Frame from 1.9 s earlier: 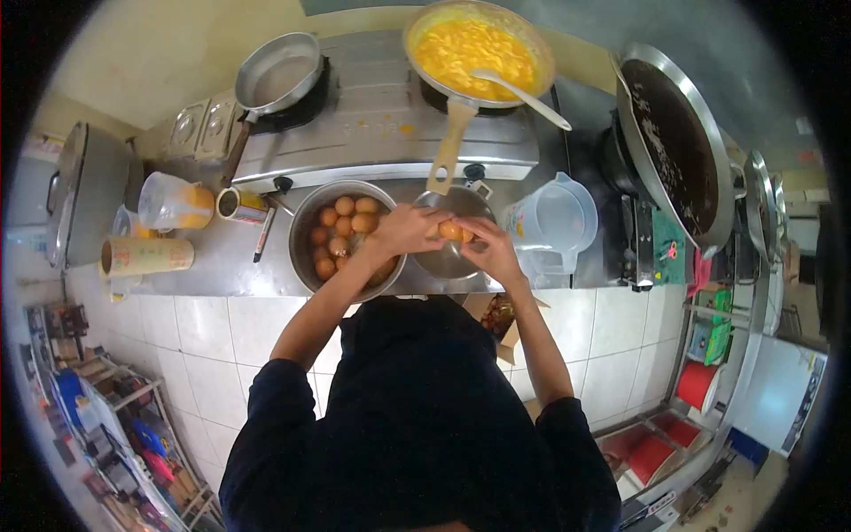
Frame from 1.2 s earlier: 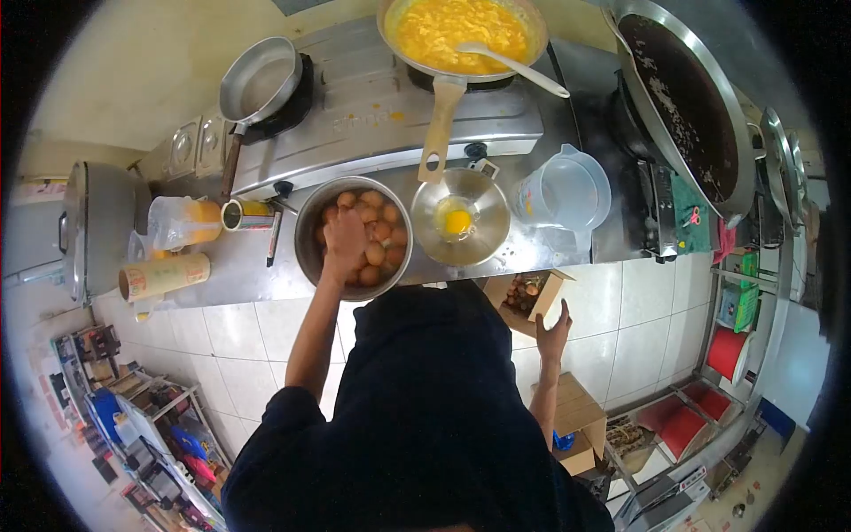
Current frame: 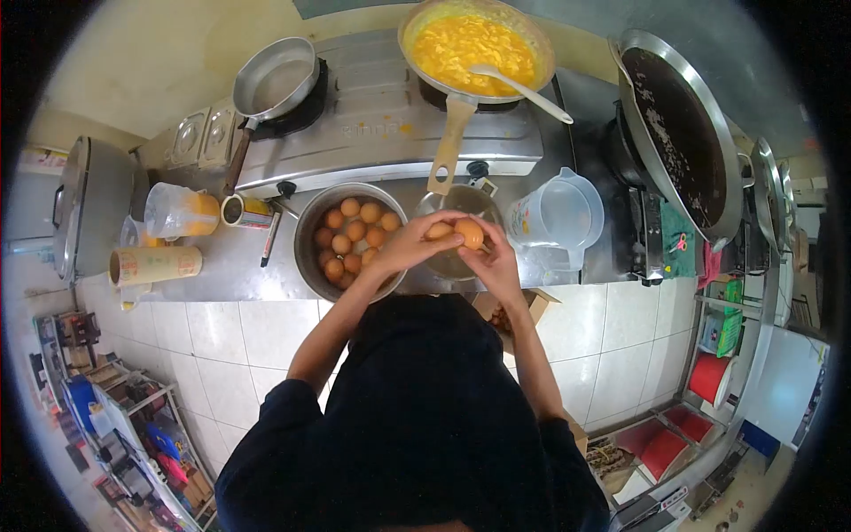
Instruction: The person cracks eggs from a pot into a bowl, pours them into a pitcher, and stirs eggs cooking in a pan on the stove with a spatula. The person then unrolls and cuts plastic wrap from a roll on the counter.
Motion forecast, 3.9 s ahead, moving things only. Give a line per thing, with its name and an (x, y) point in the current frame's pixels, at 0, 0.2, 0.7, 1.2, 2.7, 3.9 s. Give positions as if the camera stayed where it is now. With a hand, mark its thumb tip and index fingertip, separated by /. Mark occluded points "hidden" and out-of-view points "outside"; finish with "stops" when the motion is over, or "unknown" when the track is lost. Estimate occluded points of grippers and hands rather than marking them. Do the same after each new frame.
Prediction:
brown egg: (439, 230) (437, 228) (447, 217) hidden (432, 234) (465, 223)
brown egg: hidden hidden hidden hidden (471, 240) (487, 236)
left hand: (461, 238)/(466, 219) (455, 246)/(457, 220) (462, 232)/(467, 208) (367, 251)/(354, 240) (439, 243)/(437, 206) (461, 238)/(468, 210)
right hand: (466, 248)/(478, 216) (464, 249)/(466, 220) (468, 237)/(470, 215) (528, 354)/(555, 347) (458, 244)/(462, 217) (469, 236)/(472, 211)

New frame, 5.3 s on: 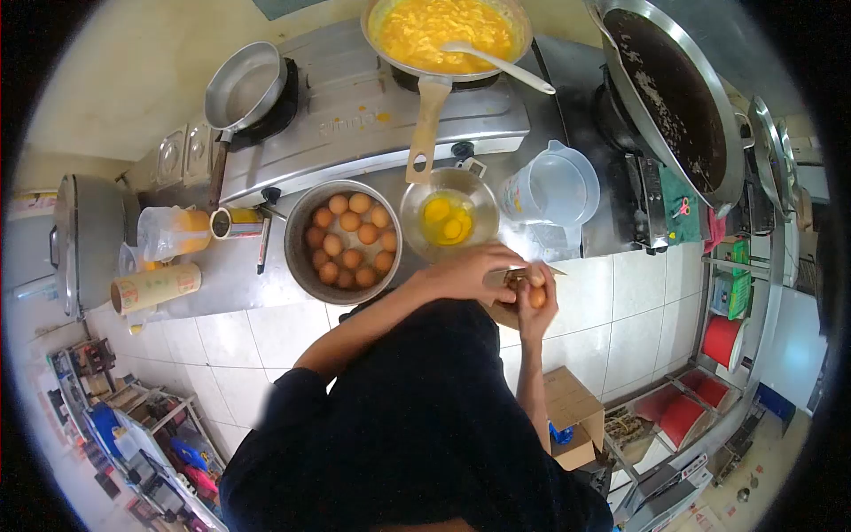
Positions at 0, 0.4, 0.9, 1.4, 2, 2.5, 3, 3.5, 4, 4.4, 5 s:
brown egg: (537, 297) (535, 311) (378, 236) (457, 230) (476, 225) (458, 237) (435, 252) (474, 231) (474, 220) (494, 265) (512, 277)
brown egg: hidden hidden (361, 241) (426, 225) (452, 206) hidden hidden hidden hidden hidden hidden
brown egg: hidden hidden hidden hidden hidden hidden (399, 235) (434, 221) (436, 215) (486, 246) hidden
left hand: (514, 298)/(526, 265) (377, 245)/(380, 227) (338, 231)/(370, 215) (436, 237)/(436, 188) (446, 222)/(454, 189) (365, 237)/(360, 216) (385, 226)/(404, 216) (437, 226)/(437, 200) (437, 229)/(439, 197) (462, 258)/(466, 223) (373, 243)/(357, 229)
right hand: (521, 282)/(545, 262) (524, 313)/(542, 297) (372, 258)/(384, 224) (436, 241)/(431, 208) (458, 230)/(459, 199) (530, 322)/(555, 315) (425, 272)/(443, 244) (456, 235)/(474, 207) (456, 222)/(450, 199) (475, 257)/(495, 233) (497, 287)/(517, 261)

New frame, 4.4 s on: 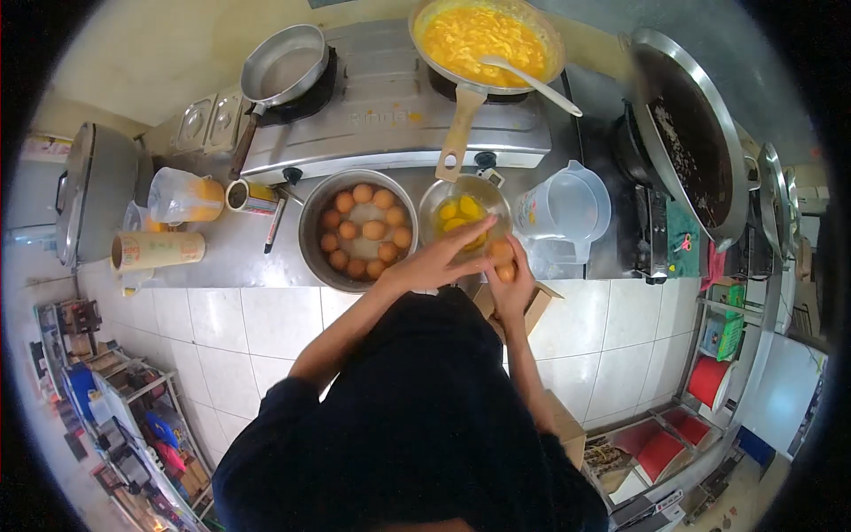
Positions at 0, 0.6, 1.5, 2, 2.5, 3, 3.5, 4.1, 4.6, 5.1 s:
brown egg: (505, 270) (521, 284) (470, 223) (464, 215) (464, 211) hidden hidden hidden hidden hidden
brown egg: hidden (376, 227) (441, 218) (447, 222) (444, 208) (410, 224) (372, 244) (435, 224) (444, 219) (447, 208)
brown egg: hidden hidden hidden hidden hidden hidden (395, 235) (465, 233) (468, 217) (465, 210)
left hand: (479, 257)/(486, 224) (390, 235)/(376, 219) (462, 234)/(465, 205) (457, 230)/(457, 203) (454, 225)/(461, 199) (391, 243)/(384, 229) (402, 249)/(400, 233) (420, 206)/(450, 199) (458, 235)/(457, 205) (456, 225)/(466, 201)
right hand: (488, 261)/(509, 240) (506, 292)/(527, 270) (469, 240)/(471, 206) (468, 229)/(464, 202) (470, 234)/(473, 204) (523, 325)/(555, 311) (420, 258)/(415, 233) (453, 243)/(475, 212) (471, 234)/(469, 205) (485, 224)/(482, 202)

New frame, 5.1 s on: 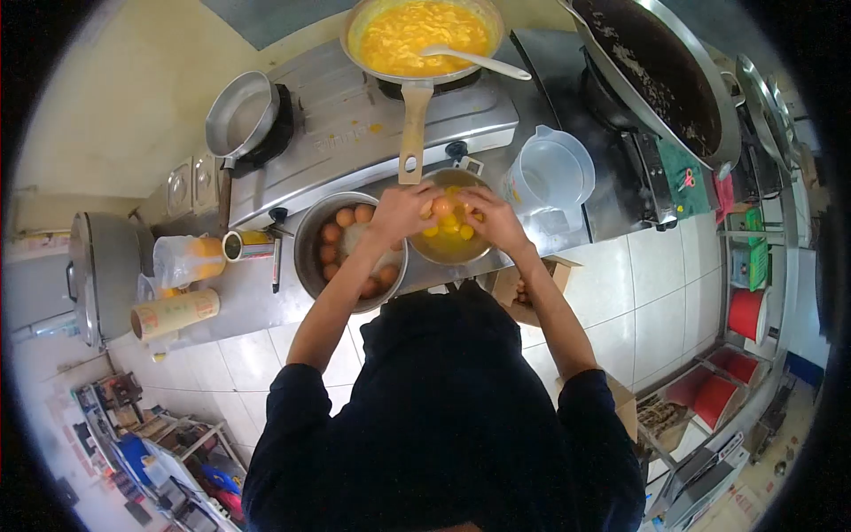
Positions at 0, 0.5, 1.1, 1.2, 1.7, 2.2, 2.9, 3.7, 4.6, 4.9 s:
brown egg: (425, 209) (394, 232) (356, 262) (352, 265) (399, 238) (429, 210) (428, 209) (373, 265) (414, 230) (420, 217)
brown egg: hidden hidden (368, 239) (370, 244) (433, 234) (460, 207) (452, 203) hidden hidden hidden
brown egg: hidden hidden hidden hidden hidden hidden hidden (389, 254) (446, 218) (452, 210)
left hand: (439, 223)/(443, 197) (376, 252)/(370, 239) (374, 251)/(364, 233) (358, 249)/(360, 234) (384, 221)/(412, 206) (456, 224)/(450, 195) (446, 224)/(447, 196) (390, 268)/(389, 242) (428, 227)/(436, 199) (446, 229)/(441, 200)
right hand: (469, 215)/(459, 193) (538, 302)/(560, 280) (396, 256)/(386, 231) (373, 262)/(361, 235) (429, 251)/(440, 222) (465, 222)/(461, 190) (466, 216)/(453, 194) (511, 274)/(513, 257) (449, 232)/(460, 201) (455, 229)/(452, 193)

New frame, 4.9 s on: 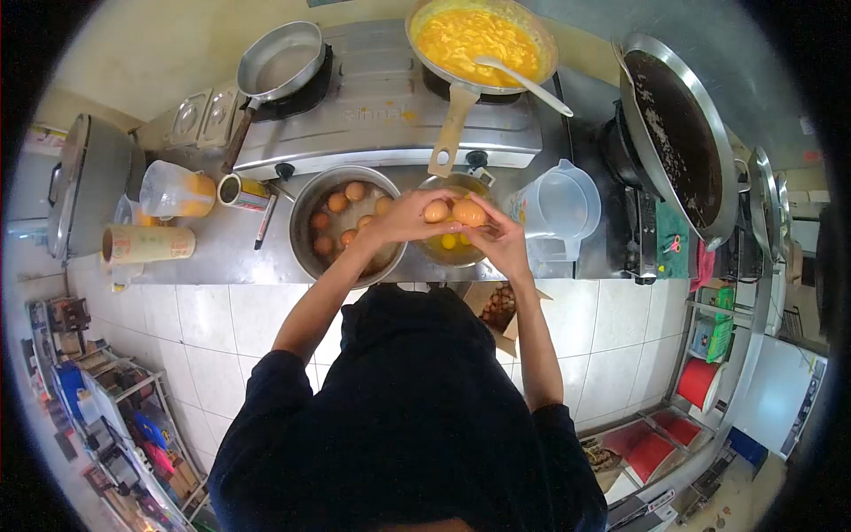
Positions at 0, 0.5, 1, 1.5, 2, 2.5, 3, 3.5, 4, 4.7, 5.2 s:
brown egg: (436, 210) (441, 212) (439, 210) (435, 193) (343, 225) (362, 248) (347, 236) (391, 220) (441, 204) (357, 229) (369, 222)
brown egg: (468, 211) (459, 213) (460, 212) (471, 211) (530, 304) hidden hidden hidden hidden hidden hidden
brown egg: hidden hidden hidden hidden hidden (378, 243) (385, 224) (418, 216) (459, 205) (518, 298) hidden
left hand: (459, 228)/(460, 200) (450, 229)/(449, 204) (452, 228)/(452, 201) (445, 202)/(447, 193) (363, 225)/(363, 217) (382, 256)/(371, 244) (363, 236)/(364, 214) (397, 214)/(411, 197) (455, 220)/(462, 193) (363, 234)/(367, 220) (364, 233)/(364, 211)
right hand: (466, 230)/(472, 197) (462, 227)/(460, 200) (464, 227)/(460, 200) (472, 222)/(468, 198) (525, 309)/(541, 292) (540, 291)/(546, 279) (373, 242)/(386, 206) (411, 232)/(424, 198) (481, 225)/(476, 200) (510, 294)/(517, 287) (477, 260)/(482, 249)

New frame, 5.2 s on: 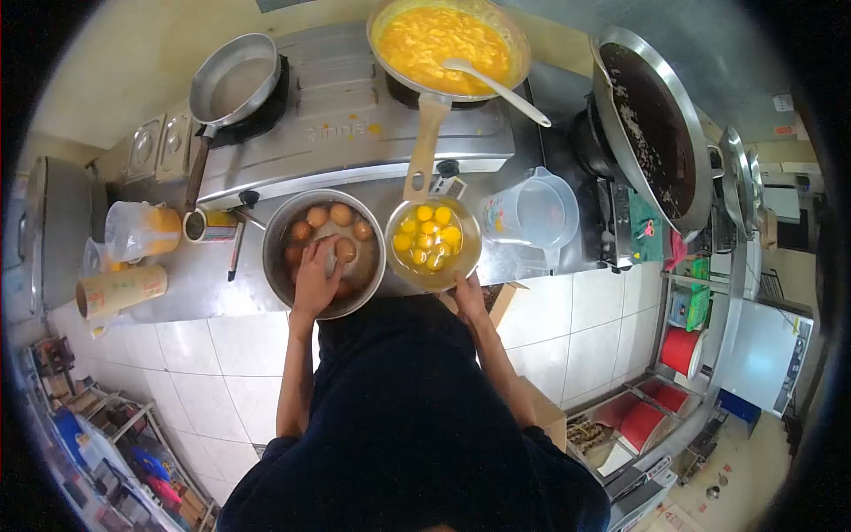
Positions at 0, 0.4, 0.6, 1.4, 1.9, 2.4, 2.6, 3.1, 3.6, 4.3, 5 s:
stainless steel bowl: (433, 243) (477, 299) (536, 327) (622, 241) (617, 242) (621, 245) (622, 271) (541, 351) (445, 260) (440, 241) (440, 241)
clear plastic measuring pitcher: (533, 213) (533, 213) (533, 213) (526, 227) (525, 224) (537, 234) (538, 250) stops
brown egg: hidden hidden hidden hidden hidden hidden hidden hidden hidden (304, 272) (379, 250)
left hand: (340, 260)/(338, 237) (412, 256)/(417, 242) (486, 282)/(495, 258) (530, 268)/(539, 259) (523, 267)/(532, 258) (527, 277)/(532, 266) (534, 305)/(530, 295) (550, 317)/(553, 298) (365, 265)/(360, 245) (287, 265)/(302, 256) (363, 237)/(387, 235)
right hand: (456, 271)/(459, 257) (498, 336)/(497, 323) (547, 370)/(546, 356) (628, 283)/(632, 267) (613, 286)/(637, 273) (600, 294)/(645, 287) (589, 308)/(625, 313) (528, 375)/(525, 367) (460, 295)/(459, 287) (353, 252)/(348, 241) (394, 274)/(406, 246)

